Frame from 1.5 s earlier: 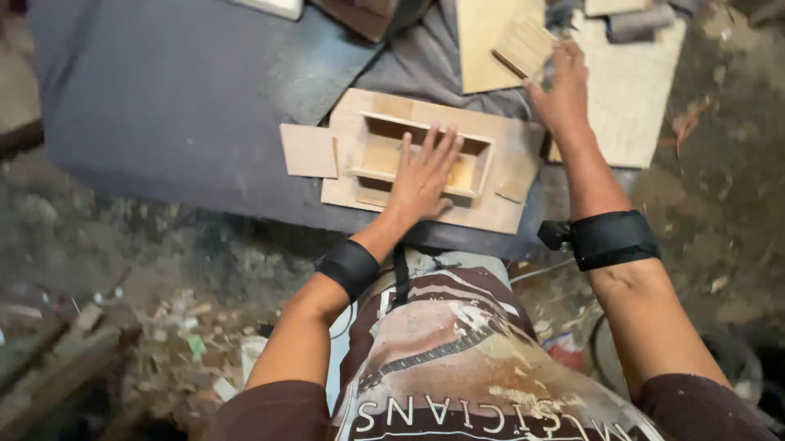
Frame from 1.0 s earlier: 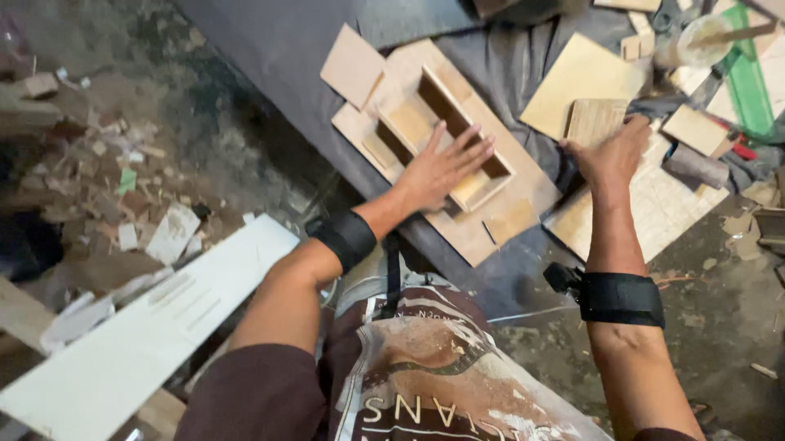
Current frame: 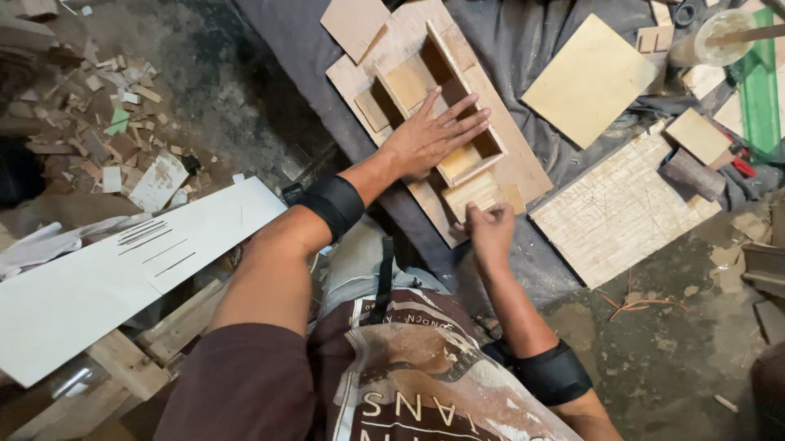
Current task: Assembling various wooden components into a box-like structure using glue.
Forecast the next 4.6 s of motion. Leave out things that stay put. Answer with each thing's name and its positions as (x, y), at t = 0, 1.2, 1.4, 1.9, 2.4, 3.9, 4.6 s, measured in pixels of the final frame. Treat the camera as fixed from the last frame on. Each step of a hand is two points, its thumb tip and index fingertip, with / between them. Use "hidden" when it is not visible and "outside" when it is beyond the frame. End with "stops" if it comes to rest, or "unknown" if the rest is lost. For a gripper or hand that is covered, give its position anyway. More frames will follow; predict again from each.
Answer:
small thick wooden block: (472, 196) (481, 191) (490, 197) (491, 187) (486, 188) (551, 169) (551, 169)
left hand: (432, 155)/(489, 122) (445, 164)/(492, 126) (447, 162)/(492, 127) (447, 165)/(490, 135) (451, 164)/(487, 136) (460, 174)/(506, 136) (451, 201)/(444, 176)
right hand: (474, 205)/(489, 207) (465, 196)/(486, 188) (482, 206)/(497, 201) (485, 193)/(502, 190) (484, 192)/(501, 185) (481, 203)/(538, 149) (494, 176)/(506, 137)

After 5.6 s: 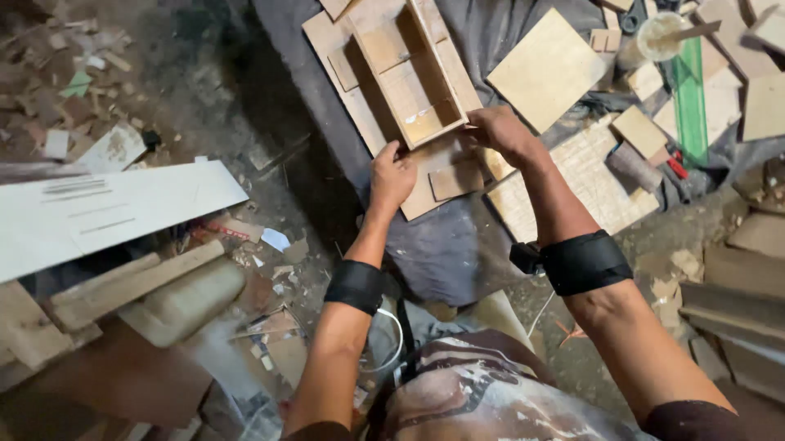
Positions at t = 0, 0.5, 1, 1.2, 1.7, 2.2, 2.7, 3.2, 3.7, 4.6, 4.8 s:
left hand: (406, 158)/(396, 142) (404, 143)/(397, 158) (398, 135)/(397, 148) (395, 135)/(393, 149) (399, 137)/(397, 152) (397, 140)/(397, 157) (395, 153)/(386, 147) (396, 154)/(385, 145) (398, 154)/(389, 150) (393, 161)/(388, 125) (391, 164)/(392, 126)
right hand: (470, 112)/(461, 123) (449, 119)/(451, 124) (445, 125)/(449, 114) (447, 120)/(448, 111) (450, 124)/(451, 112) (444, 125)/(448, 115) (443, 131)/(443, 117) (445, 136)/(444, 117) (449, 132)/(447, 119) (446, 129)/(445, 116) (448, 132)/(449, 111)

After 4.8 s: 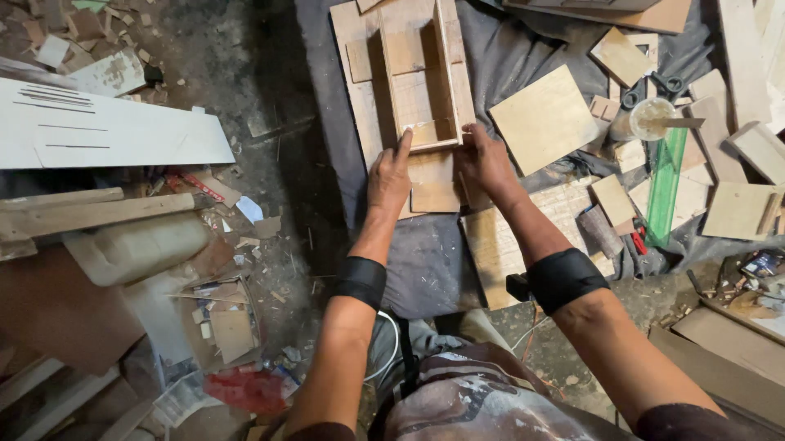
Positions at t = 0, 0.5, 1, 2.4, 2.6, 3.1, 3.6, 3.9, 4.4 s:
long plywood side panel: (390, 80) (397, 79) (414, 77) (402, 76) (399, 77) (402, 85) (394, 91) (399, 91) (405, 87)
left hand: (394, 166)/(408, 129) (399, 162)/(399, 126) (402, 163)/(402, 132) (407, 165)/(411, 124) (408, 166)/(412, 126) (418, 163)/(404, 140) (415, 168)/(407, 143) stops
right hand: (459, 151)/(465, 132) (462, 145)/(463, 133) (464, 143)/(466, 137) (462, 146)/(467, 121) (475, 153)/(478, 122) (417, 119)/(427, 115) (416, 126)/(428, 130) stops

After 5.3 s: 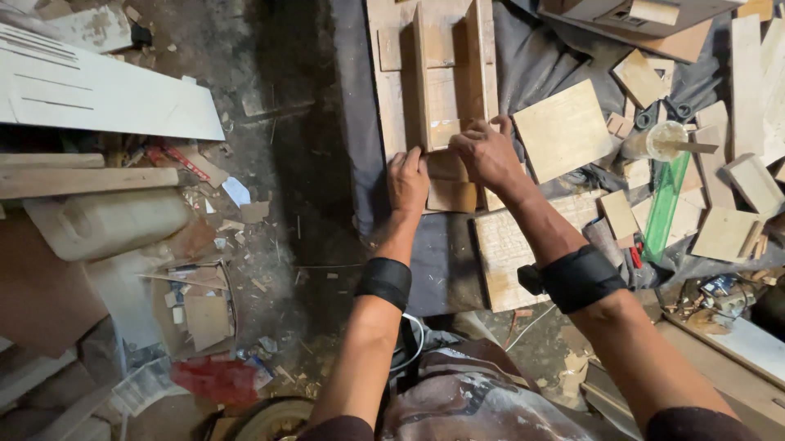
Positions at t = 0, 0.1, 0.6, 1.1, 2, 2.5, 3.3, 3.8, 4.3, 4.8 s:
left hand: (422, 158)/(419, 147) (422, 158)/(419, 148) (423, 157)/(417, 149) (423, 160)/(414, 142) (426, 156)/(420, 152) (436, 140)/(425, 152) (464, 152)/(467, 130) (468, 144)/(472, 138) (524, 158)/(523, 154) (562, 208)/(543, 206)
right hand: (457, 149)/(455, 147) (456, 148)/(454, 146) (456, 148)/(452, 146) (458, 158)/(451, 138) (454, 158)/(451, 144) (456, 156)/(450, 130) (489, 152)/(496, 136) (488, 154)/(495, 143) (580, 170)/(581, 163) (595, 266)/(601, 258)

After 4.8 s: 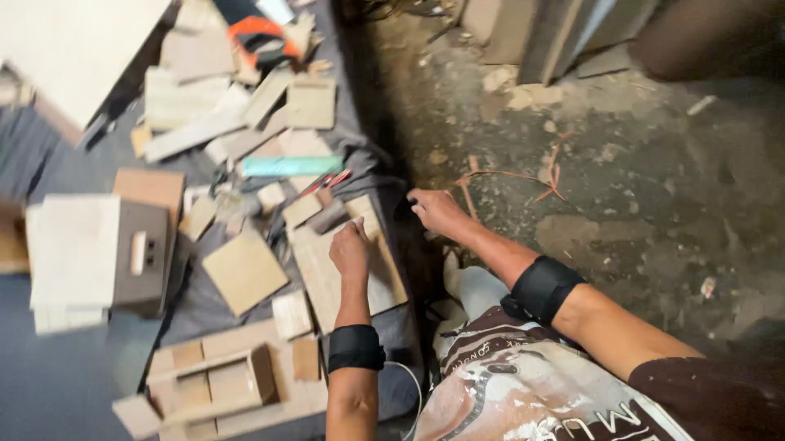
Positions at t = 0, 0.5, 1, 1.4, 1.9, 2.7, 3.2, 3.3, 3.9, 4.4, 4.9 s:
left hand: (360, 222)/(356, 236) (389, 212)/(381, 218) (360, 208)/(355, 204) (325, 203)/(325, 207) (278, 295)/(251, 300) (266, 308)/(259, 304) (267, 310)/(261, 306) (267, 312)/(262, 307) (266, 312)/(260, 307) (260, 330)/(234, 323) (254, 338)/(260, 330)
right hand: (413, 207)/(409, 197) (506, 203)/(516, 207) (520, 159)/(519, 134) (426, 130)/(418, 100) (335, 222)/(325, 216) (288, 279)/(278, 271) (278, 294)/(266, 290) (277, 297)/(267, 293) (271, 298)/(268, 298) (270, 296)/(263, 293) (245, 296)/(251, 291)

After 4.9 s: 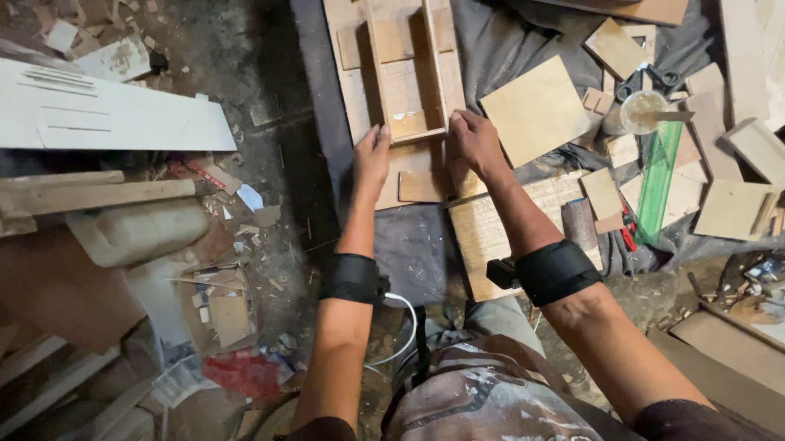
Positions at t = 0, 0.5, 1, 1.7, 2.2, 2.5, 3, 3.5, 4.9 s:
left hand: (385, 129)/(384, 129) (389, 130)/(380, 126) (396, 194)/(392, 181) (401, 167)/(383, 144) (403, 168)/(398, 162) stops
right hand: (455, 114)/(453, 116) (451, 118)/(449, 126) (479, 188)/(485, 146) (492, 160)/(496, 127) (423, 128)/(413, 127) (428, 136)/(420, 135) (433, 125)/(422, 131) (435, 122)/(424, 124) (431, 152)/(441, 151)

